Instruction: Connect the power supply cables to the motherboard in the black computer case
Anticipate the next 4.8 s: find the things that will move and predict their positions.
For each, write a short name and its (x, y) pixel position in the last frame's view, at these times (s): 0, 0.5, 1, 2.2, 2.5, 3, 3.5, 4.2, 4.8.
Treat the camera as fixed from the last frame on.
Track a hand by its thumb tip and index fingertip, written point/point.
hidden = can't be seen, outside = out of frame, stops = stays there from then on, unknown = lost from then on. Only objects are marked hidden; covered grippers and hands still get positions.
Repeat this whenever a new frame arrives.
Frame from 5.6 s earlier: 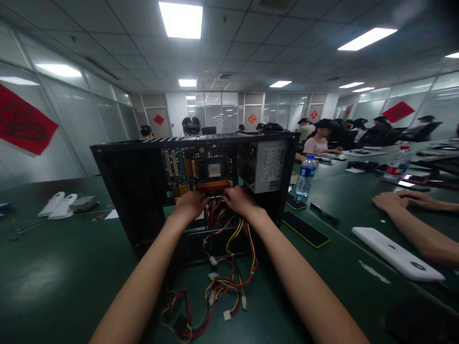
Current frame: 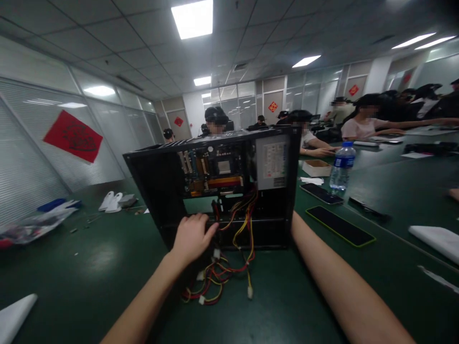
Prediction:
black computer case: (219, 193) (243, 194) (242, 192) (237, 194) stops
multicolored power supply cable bundle: (219, 210) (239, 213) (236, 212) (235, 212) (235, 212) (234, 209) (235, 207) (238, 207) (238, 210)
left hand: (216, 223)/(208, 225) (238, 225)/(236, 228) (231, 216)/(233, 206) (229, 218)/(228, 221) (230, 219)/(228, 224) (231, 214)/(234, 200) (233, 211)/(233, 196) (229, 208)/(232, 198) (230, 208)/(234, 193)

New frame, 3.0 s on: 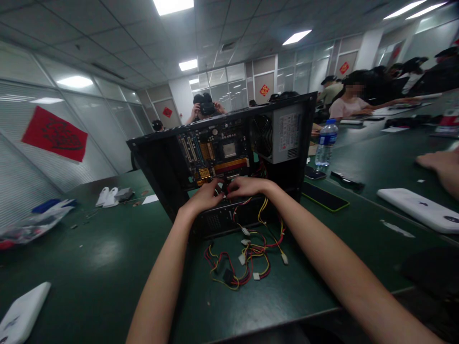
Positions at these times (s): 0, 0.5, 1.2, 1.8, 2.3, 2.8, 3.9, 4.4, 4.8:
right hand: (228, 197)/(231, 199) (226, 190)/(232, 195) (227, 184)/(229, 190) (226, 186)/(228, 191) (226, 191)/(227, 192) (226, 192)/(221, 191) (224, 182)/(219, 184) (229, 195)/(222, 181) (226, 182)/(222, 179)

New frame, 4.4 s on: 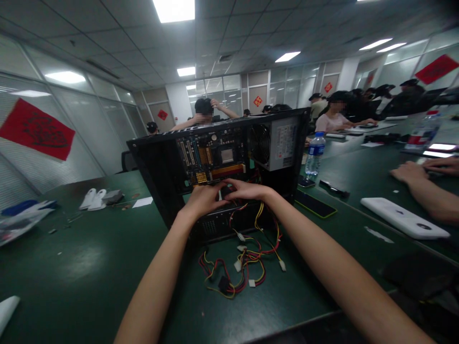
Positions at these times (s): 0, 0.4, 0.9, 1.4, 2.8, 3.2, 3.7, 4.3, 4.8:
multicolored power supply cable bundle: (227, 196) (226, 193) (227, 191) (224, 193) (234, 183) (232, 182) (233, 182) (233, 195) (234, 194)
left hand: (226, 202)/(226, 185) (225, 196)/(223, 184) (226, 196)/(221, 184) (222, 194)/(224, 194) (232, 183)/(233, 191) (227, 179)/(229, 179) (228, 180)/(230, 179) (227, 193)/(226, 202) (227, 190)/(225, 194)
right hand: (225, 199)/(219, 185) (223, 187)/(219, 183) (229, 185)/(216, 175) (227, 194)/(222, 192) (230, 165)/(229, 166) (231, 159)/(230, 165) (231, 160)/(233, 168) (235, 183)/(241, 189) (236, 185)/(242, 191)

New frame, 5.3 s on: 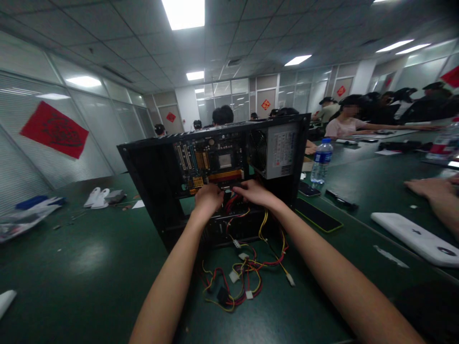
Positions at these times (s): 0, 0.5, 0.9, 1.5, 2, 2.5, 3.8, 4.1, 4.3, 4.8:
right hand: (233, 189)/(238, 196) (230, 191)/(230, 194) (229, 190)/(229, 192) (230, 190)/(229, 191) (230, 190)/(229, 190) (232, 189)/(231, 189) (234, 191)/(232, 193) stops

